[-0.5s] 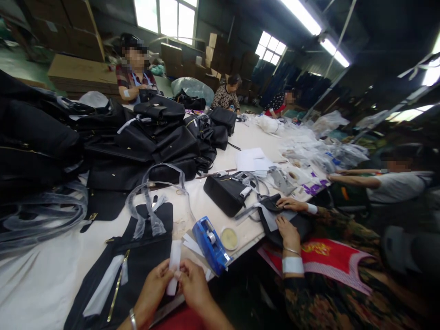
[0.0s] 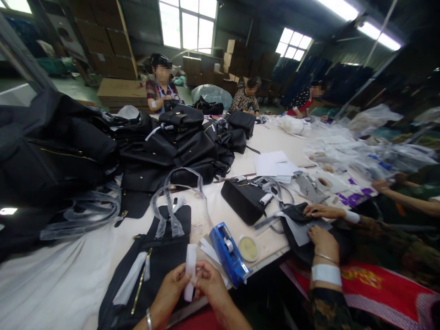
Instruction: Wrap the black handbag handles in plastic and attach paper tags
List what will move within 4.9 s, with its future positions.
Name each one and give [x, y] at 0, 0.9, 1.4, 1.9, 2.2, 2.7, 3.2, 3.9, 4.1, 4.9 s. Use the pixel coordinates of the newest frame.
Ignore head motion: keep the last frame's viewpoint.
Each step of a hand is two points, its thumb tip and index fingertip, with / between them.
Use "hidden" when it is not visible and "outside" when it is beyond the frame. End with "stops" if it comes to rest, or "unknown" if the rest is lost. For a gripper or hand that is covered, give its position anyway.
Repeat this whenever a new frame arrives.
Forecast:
piece of clear tape: hidden hidden hidden [243, 265] [249, 273] [252, 276] [252, 274] [252, 273] [251, 275] hidden
left hand: [196, 271]/[201, 265] [200, 269]/[196, 260] [199, 272]/[197, 276] [197, 275]/[196, 279] [198, 275]/[197, 279] [199, 275]/[197, 277] [200, 274]/[198, 278] [199, 273]/[198, 277] [198, 272]/[197, 277] [194, 270]/[193, 274]
right hand: [192, 279]/[192, 269] [197, 266]/[197, 268] [246, 262]/[244, 261] [247, 268]/[248, 271] [252, 275]/[252, 278] [254, 277]/[257, 282] [255, 279]/[256, 282] [253, 277]/[254, 281] [251, 280]/[252, 286] [198, 270]/[192, 273]

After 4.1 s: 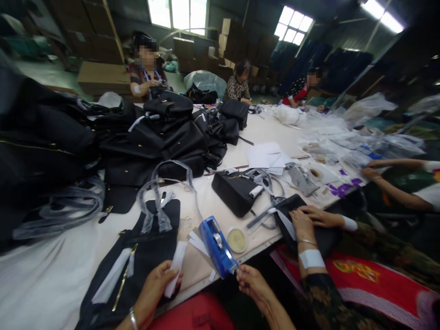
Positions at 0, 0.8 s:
right hand: [235, 272]/[237, 277] [179, 266]/[173, 270]

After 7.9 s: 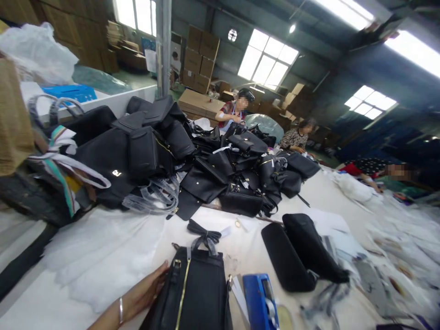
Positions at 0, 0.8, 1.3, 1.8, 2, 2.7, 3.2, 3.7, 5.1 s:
black handbag with gold zipper and two buckles: [192, 291] [201, 290] [207, 277] [204, 256] [202, 256] [201, 259] [200, 260] [201, 252] [200, 249]
left hand: [168, 259]/[181, 276] [184, 285]/[183, 278] [207, 231]/[208, 227] [208, 230]/[206, 234] [206, 229]/[207, 227] [197, 231]/[197, 236] [192, 224]/[194, 223] [198, 218]/[198, 223] [199, 224]/[200, 227]

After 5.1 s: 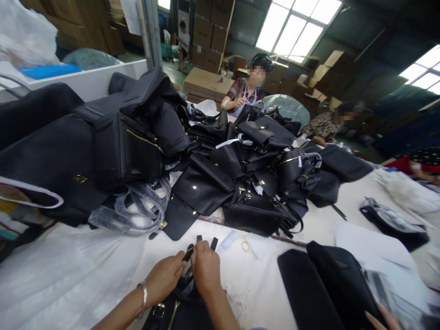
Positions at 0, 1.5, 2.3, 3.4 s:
black handbag with gold zipper and two buckles: [180, 310] outside outside outside
left hand: [184, 261]/[187, 264] outside outside outside

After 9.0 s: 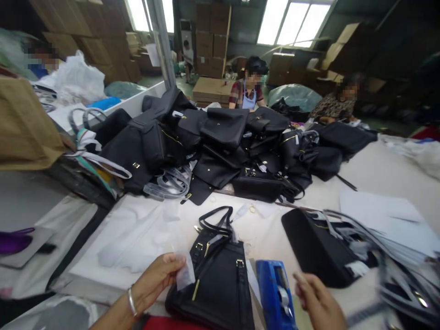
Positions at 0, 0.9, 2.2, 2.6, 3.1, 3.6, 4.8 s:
black handbag with gold zipper and two buckles: [213, 282] [213, 282] [209, 275] [209, 279] [208, 280] [209, 280] [211, 263]
clear plastic handle sleeve: [184, 269] [181, 253] [184, 239] [181, 237] [189, 241] [190, 241] [192, 208]
left hand: [188, 260]/[189, 266] [183, 248]/[183, 253] [181, 235]/[182, 241] [179, 233]/[180, 239] [186, 237]/[187, 243] [190, 239]/[187, 245] [201, 218]/[205, 215]

